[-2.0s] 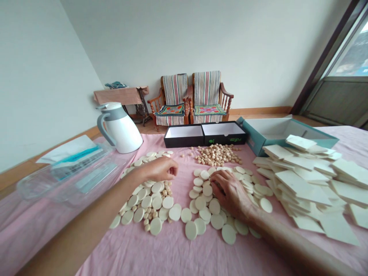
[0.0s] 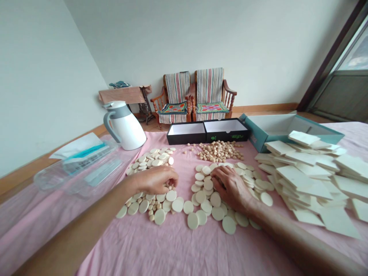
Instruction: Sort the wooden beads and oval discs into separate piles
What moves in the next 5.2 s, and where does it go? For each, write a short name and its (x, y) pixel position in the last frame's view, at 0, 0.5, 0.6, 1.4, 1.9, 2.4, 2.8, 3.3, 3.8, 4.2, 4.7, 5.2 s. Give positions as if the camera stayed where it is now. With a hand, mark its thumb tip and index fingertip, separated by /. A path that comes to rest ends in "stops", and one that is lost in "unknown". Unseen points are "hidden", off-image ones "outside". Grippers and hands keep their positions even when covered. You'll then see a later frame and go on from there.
cream oval wooden disc: (178, 205) (178, 205) (178, 205) (178, 205) (178, 205) (178, 205) (178, 205) (178, 205) (182, 199) (224, 182) hidden hidden
left hand: (166, 187)/(173, 190) (182, 157)/(188, 155) (183, 155)/(188, 154) (173, 180)/(177, 183) (173, 186)/(178, 188) (172, 187)/(179, 191) (181, 162)/(188, 159) (173, 206)/(175, 200) (172, 194)/(175, 191) (167, 197)/(175, 189) (171, 201)/(177, 194) (177, 186)/(181, 185)
right hand: (215, 178)/(212, 181) (215, 178)/(213, 181) (215, 178)/(213, 181) (215, 179)/(212, 181) (214, 178)/(212, 180) (214, 179)/(212, 181) (215, 179)/(212, 180) (190, 208)/(190, 202) (185, 198)/(183, 202) (220, 181)/(216, 177) (215, 184)/(211, 184) (217, 183)/(213, 184)

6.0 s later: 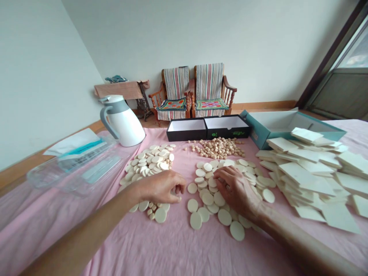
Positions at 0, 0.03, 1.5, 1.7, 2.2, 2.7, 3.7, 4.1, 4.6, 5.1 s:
cream oval wooden disc: (173, 195) (173, 195) (173, 195) (173, 195) (173, 195) (173, 195) (173, 195) (173, 195) (171, 197) (218, 181)
left hand: (176, 198)/(181, 198) (175, 200)/(180, 200) (179, 163)/(184, 164) (166, 182)/(172, 185) (171, 180)/(173, 183) (173, 176)/(179, 179) (182, 150)/(187, 144) (163, 171)/(168, 165) (145, 167)/(148, 160) (148, 166)/(151, 162)
right hand: (218, 180)/(214, 182) (218, 180)/(214, 182) (219, 180)/(215, 182) (219, 180)/(215, 183) (218, 180)/(215, 183) (218, 180)/(214, 183) (217, 181)/(214, 184) (212, 184)/(206, 182) (168, 200)/(169, 195) (210, 178)/(205, 173)

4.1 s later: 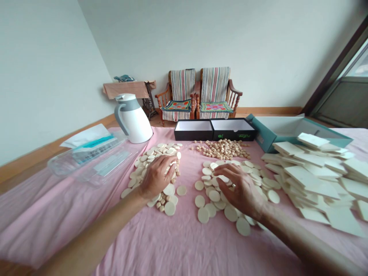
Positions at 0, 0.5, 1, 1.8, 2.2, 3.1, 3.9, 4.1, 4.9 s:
cream oval wooden disc: (182, 190) (180, 191) (226, 177) hidden hidden hidden hidden hidden hidden
cream oval wooden disc: (170, 209) (170, 209) (170, 209) (215, 184) hidden hidden hidden hidden hidden
cream oval wooden disc: hidden (163, 189) (163, 189) (163, 189) (163, 189) (163, 189) (195, 186) (197, 186) hidden
left hand: (174, 165)/(178, 160) (156, 161)/(159, 155) (159, 161)/(161, 158) (159, 162)/(161, 160) stops
right hand: (220, 180)/(214, 178) (177, 193)/(178, 189) (219, 174)/(214, 170) (209, 187)/(206, 181) (172, 197)/(168, 189) (185, 191)/(178, 182) (194, 192)/(187, 183) (170, 209)/(169, 202) (191, 181)/(184, 174)

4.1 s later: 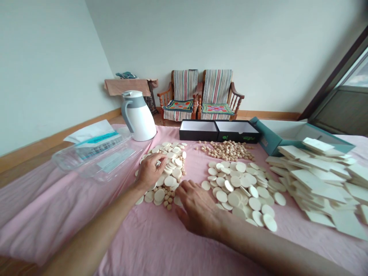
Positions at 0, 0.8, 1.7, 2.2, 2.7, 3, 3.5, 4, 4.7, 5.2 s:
cream oval wooden disc: hidden hidden (184, 163) (184, 163) (184, 163) (184, 163) (184, 163) (196, 161) hidden hidden
right hand: (180, 207)/(178, 200) (200, 180)/(193, 173) (207, 152)/(204, 150) (183, 166)/(181, 159) (195, 172)/(191, 166) (190, 173)/(190, 170) (201, 153)/(196, 151) (200, 165)/(194, 162) (196, 172)/(189, 173) (201, 164)/(194, 162)

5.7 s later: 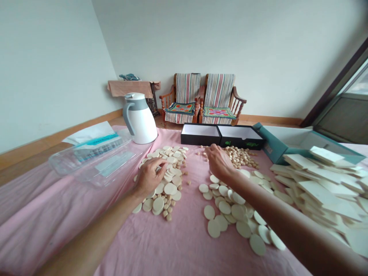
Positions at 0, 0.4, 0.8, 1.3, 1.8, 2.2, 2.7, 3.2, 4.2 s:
handful of wooden beads: hidden hidden hidden (168, 211) (168, 211) (168, 211) (168, 211) (168, 211) (201, 192)
left hand: (166, 165)/(168, 165) (166, 165)/(168, 166) (166, 165)/(169, 166) (166, 165)/(168, 166) (166, 165)/(169, 166) (166, 165)/(168, 165) (166, 165)/(168, 165) (167, 165)/(168, 166) (211, 195)/(214, 190)
right hand: (213, 158)/(207, 158) (192, 183)/(187, 184) (212, 156)/(207, 157) (194, 172)/(191, 172) (194, 166)/(189, 163) (184, 164)/(184, 158) (202, 154)/(201, 153) (194, 171)/(189, 172) (256, 170)/(250, 168)

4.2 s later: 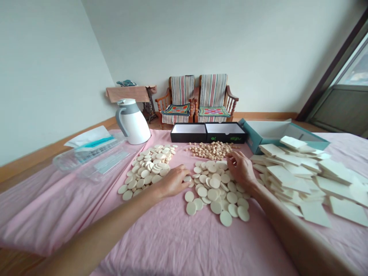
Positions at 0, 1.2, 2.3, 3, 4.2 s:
handful of wooden beads: (184, 182) (203, 155) hidden hidden hidden
left hand: (190, 182)/(193, 179) (218, 175)/(221, 162) (174, 180)/(178, 166) (175, 170)/(178, 162) unknown

